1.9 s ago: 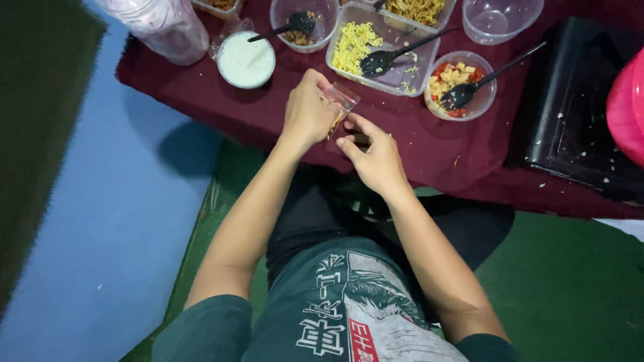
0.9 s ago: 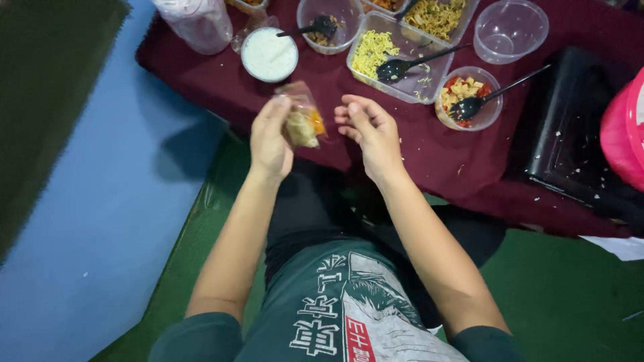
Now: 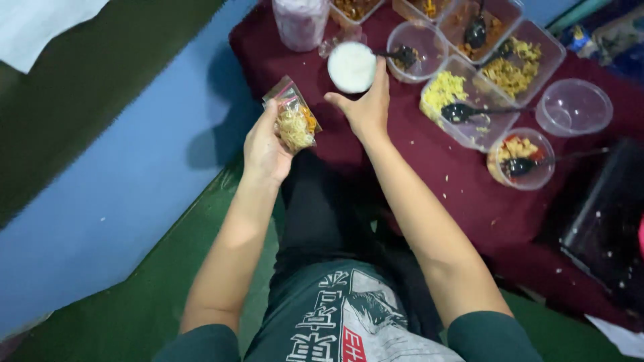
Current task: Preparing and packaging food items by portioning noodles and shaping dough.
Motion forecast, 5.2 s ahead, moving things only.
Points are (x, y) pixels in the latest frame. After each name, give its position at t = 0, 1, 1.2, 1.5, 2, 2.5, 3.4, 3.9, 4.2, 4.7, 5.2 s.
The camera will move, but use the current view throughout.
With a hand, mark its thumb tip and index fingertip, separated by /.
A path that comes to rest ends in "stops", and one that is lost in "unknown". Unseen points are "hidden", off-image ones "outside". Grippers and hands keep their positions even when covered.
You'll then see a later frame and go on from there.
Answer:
small zip bag of pale noodles: (293, 123) (254, 99) (216, 111) (63, 92) outside outside outside outside outside outside outside
small zip bag of orange shreds: (310, 120) (272, 59) (224, 61) (28, 25) outside outside outside outside outside outside outside
small clear plastic cup: (353, 68) (351, 84) (319, 48) outside outside outside outside stops
round portion of white rice: (353, 66) (350, 82) (317, 46) outside outside outside outside stops
left hand: (275, 103)/(284, 100) (229, 59)/(232, 68) (175, 69)/(183, 82) outside outside outside outside outside outside outside outside
right hand: (327, 95)/(384, 55) (333, 114)/(368, 34) (303, 92)/outside outside outside outside outside outside outside outside outside

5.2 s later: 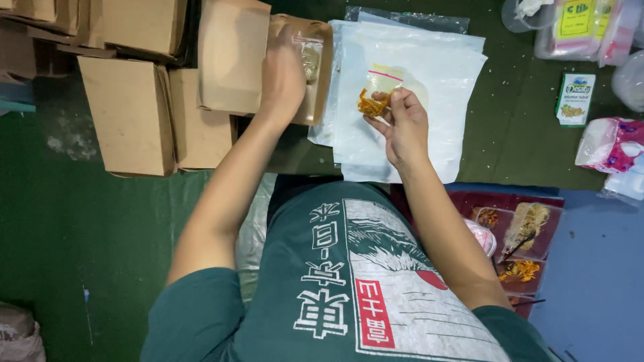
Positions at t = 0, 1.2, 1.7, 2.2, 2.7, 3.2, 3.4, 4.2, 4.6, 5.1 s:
small zip bag of orange shreds: (377, 96) (294, 67) (279, 50) (287, 65) stops
left hand: (293, 45)/(293, 37) (276, 70)/(277, 35) (291, 84)/(287, 76) (292, 105)/(285, 87) (260, 125)/(261, 125) (324, 142)/(323, 122) (365, 160)/(373, 132) (408, 122)/(409, 74) (409, 122)/(412, 80) (410, 122)/(412, 81)
right hand: (396, 92)/(394, 99) (364, 86)/(364, 82) (354, 114)/(355, 101) (318, 135)/(309, 116) (335, 121)/(324, 116) (392, 125)/(426, 94) (394, 117)/(455, 87) (402, 125)/(421, 93) stops

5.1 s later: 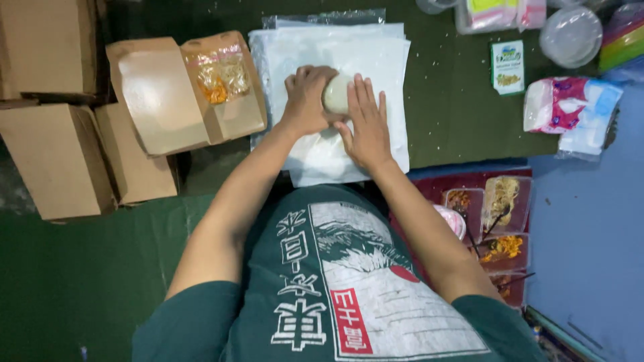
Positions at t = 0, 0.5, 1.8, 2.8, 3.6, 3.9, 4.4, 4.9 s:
right hand: (333, 121)/(344, 84) (346, 122)/(368, 85) (361, 92)/(367, 81) (362, 81)/(361, 75) (336, 123)/(347, 82) (337, 121)/(351, 81) (348, 122)/(369, 83) (345, 127)/(361, 87)

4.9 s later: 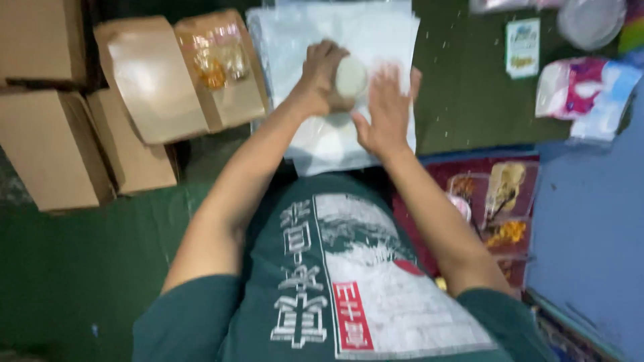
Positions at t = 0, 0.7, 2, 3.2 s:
small clear plastic cup: (349, 77) (348, 82) (345, 83) (417, 124)
left hand: (350, 108)/(346, 60) (356, 108)/(345, 60) (338, 105)/(332, 63) (361, 149)/(372, 138)
right hand: (351, 121)/(368, 78) (360, 104)/(377, 67) (354, 88)/(364, 74) (413, 125)/(418, 112)

